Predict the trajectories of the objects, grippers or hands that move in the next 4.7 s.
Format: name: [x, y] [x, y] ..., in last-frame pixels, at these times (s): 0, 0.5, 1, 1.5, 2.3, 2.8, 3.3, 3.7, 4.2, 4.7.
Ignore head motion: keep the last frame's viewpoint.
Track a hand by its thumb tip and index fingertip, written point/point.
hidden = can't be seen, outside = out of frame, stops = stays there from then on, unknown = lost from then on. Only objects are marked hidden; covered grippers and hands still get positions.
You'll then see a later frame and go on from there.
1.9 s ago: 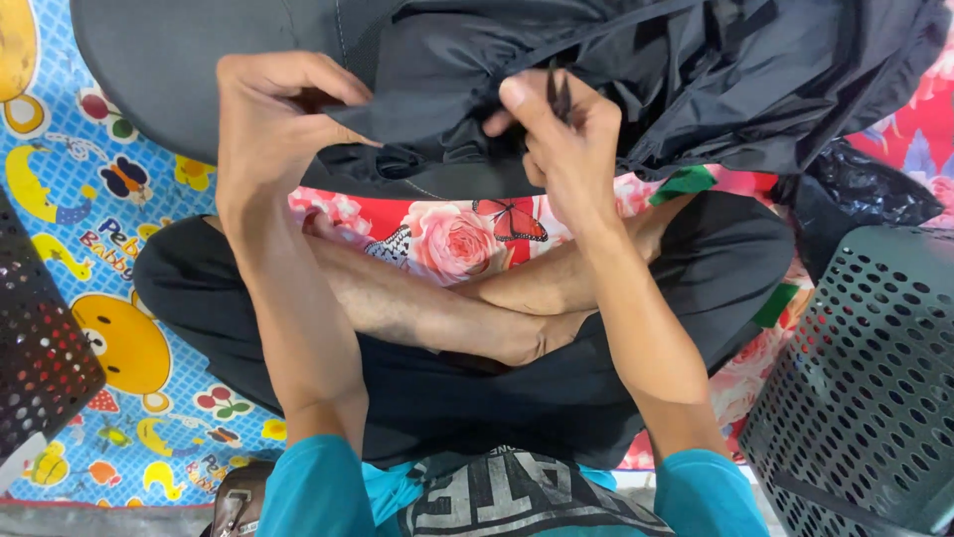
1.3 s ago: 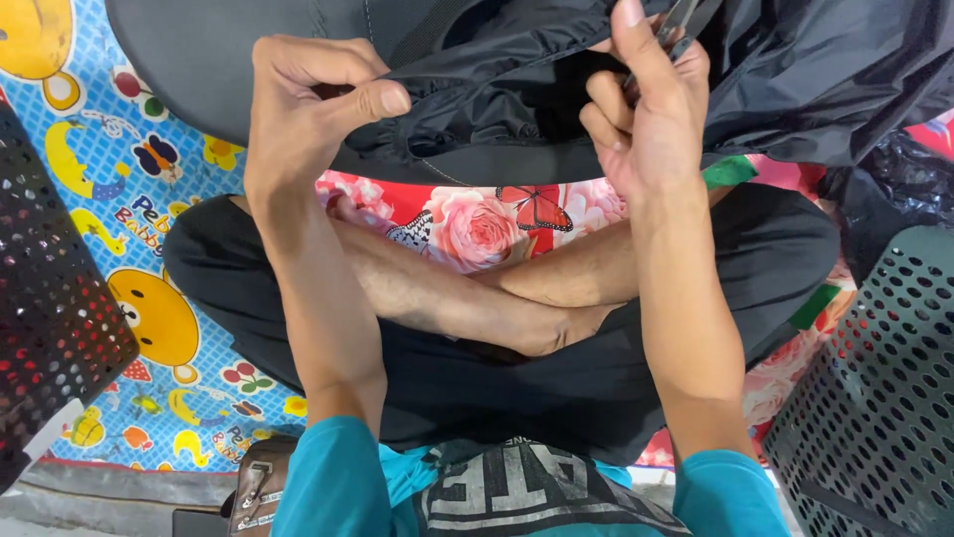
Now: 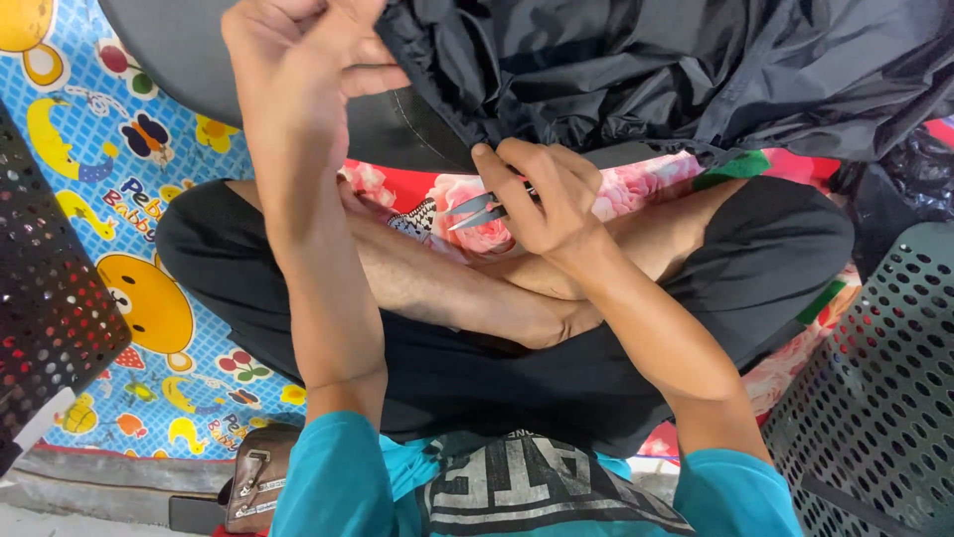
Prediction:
black elastic-edged fabric seat cover: [678, 75] [663, 77] [663, 77] [644, 80] [664, 88] [608, 73] [555, 66] [559, 63] [547, 71] [544, 72]
small black thread snips: [501, 203] [498, 203] [496, 186] [522, 194] [542, 176] [575, 164] [568, 154] [583, 156] [550, 181] [544, 186]
left hand: outside outside [311, 2]/outside outside [400, 99]/[418, 127] [241, 83]/[287, 66] [200, 98]/[236, 64] [236, 96]/[299, 42] [498, 116]/[505, 127] [471, 98]/[479, 119]
right hand: [488, 152]/[483, 149] [484, 145]/[481, 148] [489, 139]/[494, 131] [519, 159]/[503, 142] [544, 136]/[546, 130] [571, 113]/[564, 107] [566, 112]/[575, 122] [558, 110]/[580, 129] [551, 135]/[558, 148] [524, 153]/[541, 140]

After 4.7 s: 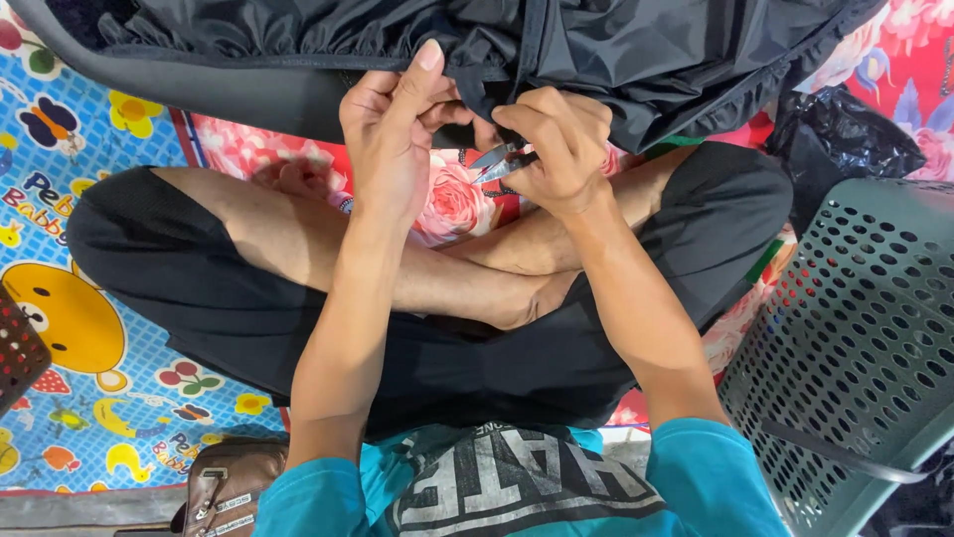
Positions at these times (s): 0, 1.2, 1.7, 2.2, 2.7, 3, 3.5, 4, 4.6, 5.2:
black elastic-edged fabric seat cover: [499, 33] [500, 43] [490, 48] [480, 50] [480, 53] [481, 52] [475, 55] [484, 52] [484, 55] [648, 55]
small black thread snips: [507, 161] [534, 126] [539, 124] [549, 116] [546, 126] [595, 99] [549, 127] [576, 79] [579, 66] [578, 103]
left hand: [420, 64]/[430, 89] [423, 66]/[442, 64] [413, 67]/[429, 66] [412, 67]/[428, 74] [422, 70]/[436, 66] [421, 68]/[437, 66] [420, 70]/[434, 61] [440, 78]/[446, 64] [441, 66]/[444, 62] [379, 49]/[393, 40]
right hand: [483, 125]/[500, 110] [487, 100]/[503, 97] [486, 105]/[505, 101] [495, 95]/[521, 63] [485, 90]/[497, 75] [549, 59]/[549, 51] [465, 136]/[494, 67] [526, 59]/[522, 48] [516, 61]/[516, 69] [512, 131]/[523, 70]

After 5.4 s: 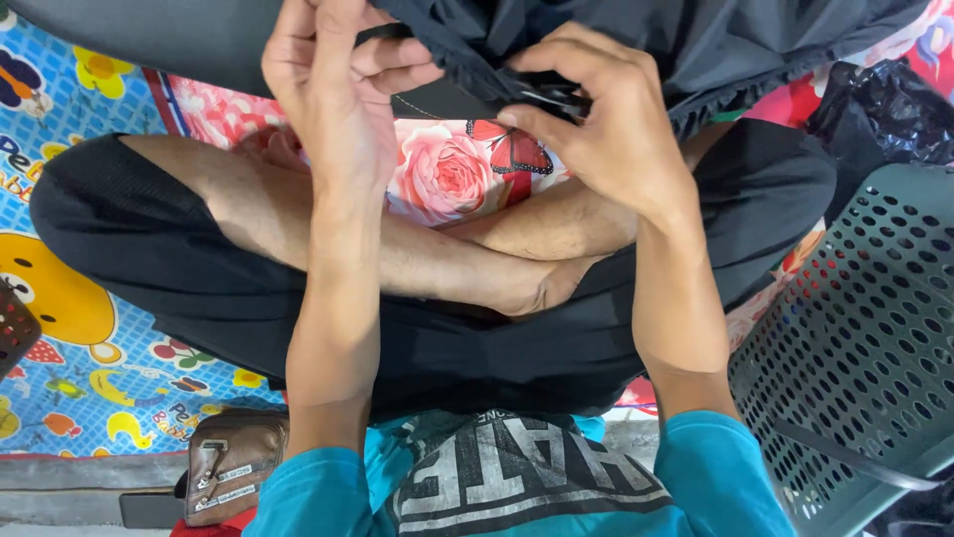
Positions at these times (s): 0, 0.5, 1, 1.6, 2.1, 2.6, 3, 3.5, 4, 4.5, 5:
black elastic-edged fabric seat cover: [671, 33] [689, 35] [679, 27] [638, 19] [591, 6] outside [579, 17] [524, 34] [497, 38] outside outside
small black thread snips: [552, 98] [592, 84] [576, 113] [527, 163] [591, 93] [561, 94] [535, 119] [603, 90] [639, 103] [804, 88] [866, 17]
left hand: [340, 2]/outside outside outside [416, 46]/[428, 38] outside outside outside [260, 22]/[259, 68] [206, 15]/[219, 51] [177, 15]/[220, 66] [218, 0]/outside
right hand: [512, 116]/[517, 66] [531, 95]/[531, 75] [551, 82]/[549, 61] [519, 97]/[527, 109] [527, 89]/[535, 64] [546, 107]/[520, 72] [536, 125]/[514, 96] [560, 108]/[563, 113] [579, 149]/[581, 122] [786, 23]/outside outside

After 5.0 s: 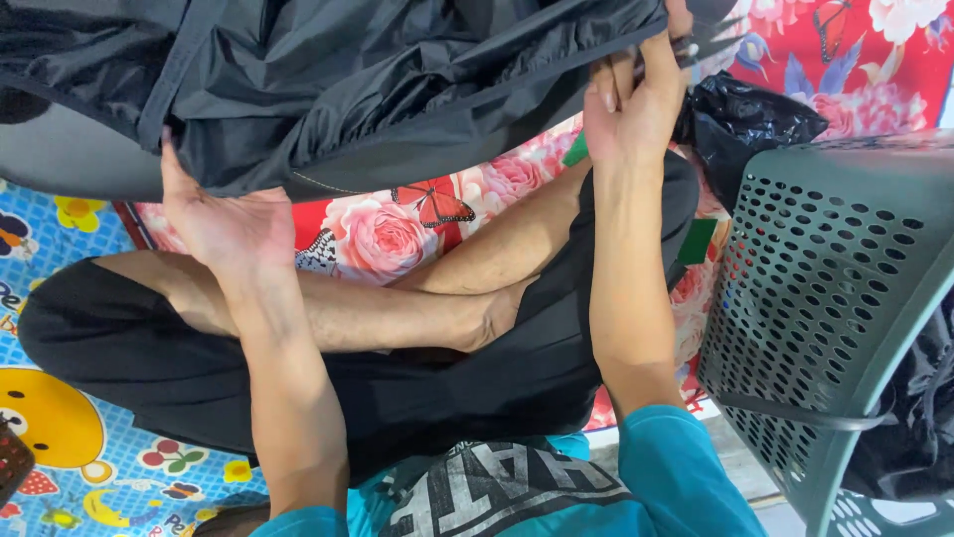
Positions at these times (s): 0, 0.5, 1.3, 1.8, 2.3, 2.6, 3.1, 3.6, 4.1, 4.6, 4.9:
black elastic-edged fabric seat cover: [298, 75] [306, 78] [327, 79] [355, 70] [353, 38] [345, 36] [356, 45] [388, 114] [371, 105] [361, 102] [354, 103]
small black thread snips: [692, 49] [655, 64] [655, 57] [642, 69] [601, 117] [594, 140] [647, 119] [599, 96] [649, 59] [657, 46] [658, 44]
left hand: [171, 135]/[192, 89] [174, 133]/[202, 92] [183, 155]/[160, 182] unknown
right hand: [653, 29]/outside [676, 35]/[651, 34] [657, 29]/[635, 26] [581, 97]/[573, 33] [591, 50]/[604, 81] [599, 73]/[605, 108] [620, 58]/[647, 106] [529, 58]/[592, 95] [567, 44]/[620, 76] [577, 35]/[623, 68] [579, 36]/[623, 66]

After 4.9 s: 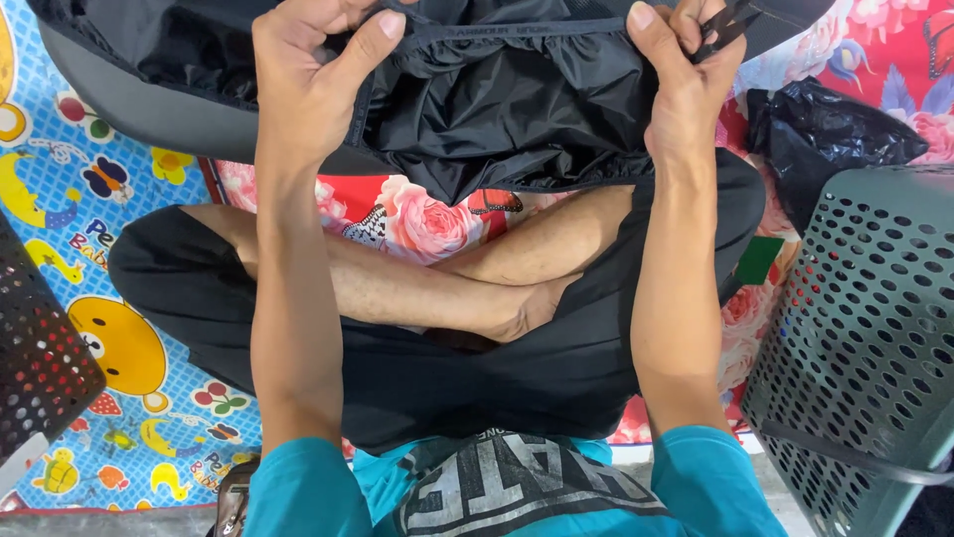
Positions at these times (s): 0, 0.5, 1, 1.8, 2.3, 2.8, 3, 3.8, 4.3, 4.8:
black elastic-edged fabric seat cover: [417, 78] [420, 77] [418, 77] [445, 77] [448, 81] [411, 92] [340, 133] [313, 275] [498, 165] [404, 137]
small black thread snips: [723, 27] [725, 24] [724, 25] [679, 89] [674, 91] [774, 27] [772, 89] hidden hidden hidden
left hand: [397, 28]/outside [392, 29]/outside [400, 30]/outside [390, 87]/[368, 90] [396, 97]/[371, 98] [247, 102]/[231, 86] [202, 205]/[131, 136] [204, 446]/outside [225, 255]/[295, 227] [80, 201]/[31, 194]
right hand: [641, 20]/[684, 50] [640, 18]/[682, 41] [640, 17]/[685, 47] [625, 57]/[671, 85] [624, 51]/[666, 85] [793, 12]/outside [757, 92]/[776, 80] [580, 231]/[605, 162] outside outside

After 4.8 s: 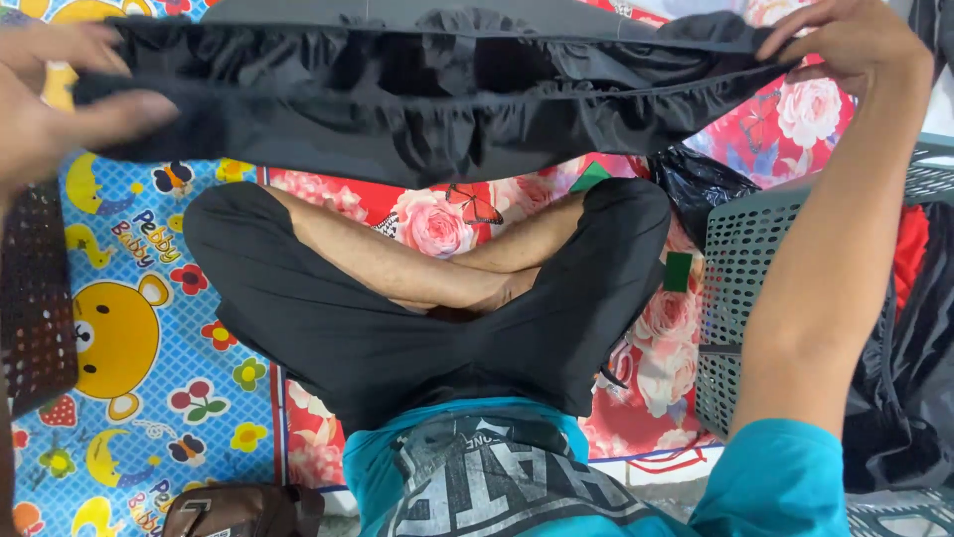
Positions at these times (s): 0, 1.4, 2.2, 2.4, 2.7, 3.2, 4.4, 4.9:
black elastic-edged fabric seat cover: [425, 104] [443, 79] [444, 87] [462, 80] [448, 82] [434, 86] [420, 88] [397, 86]
left hand: [153, 113]/[121, 94] outside [181, 16]/[183, 33] [171, 20]/[189, 21] [160, 37]/[187, 35] [148, 28]/[159, 14] outside unknown
right hand: [790, 54]/[776, 44] outside outside [375, 134]/[374, 82] [357, 191]/[329, 135] [299, 157]/[277, 96] [695, 21]/outside [676, 7]/outside

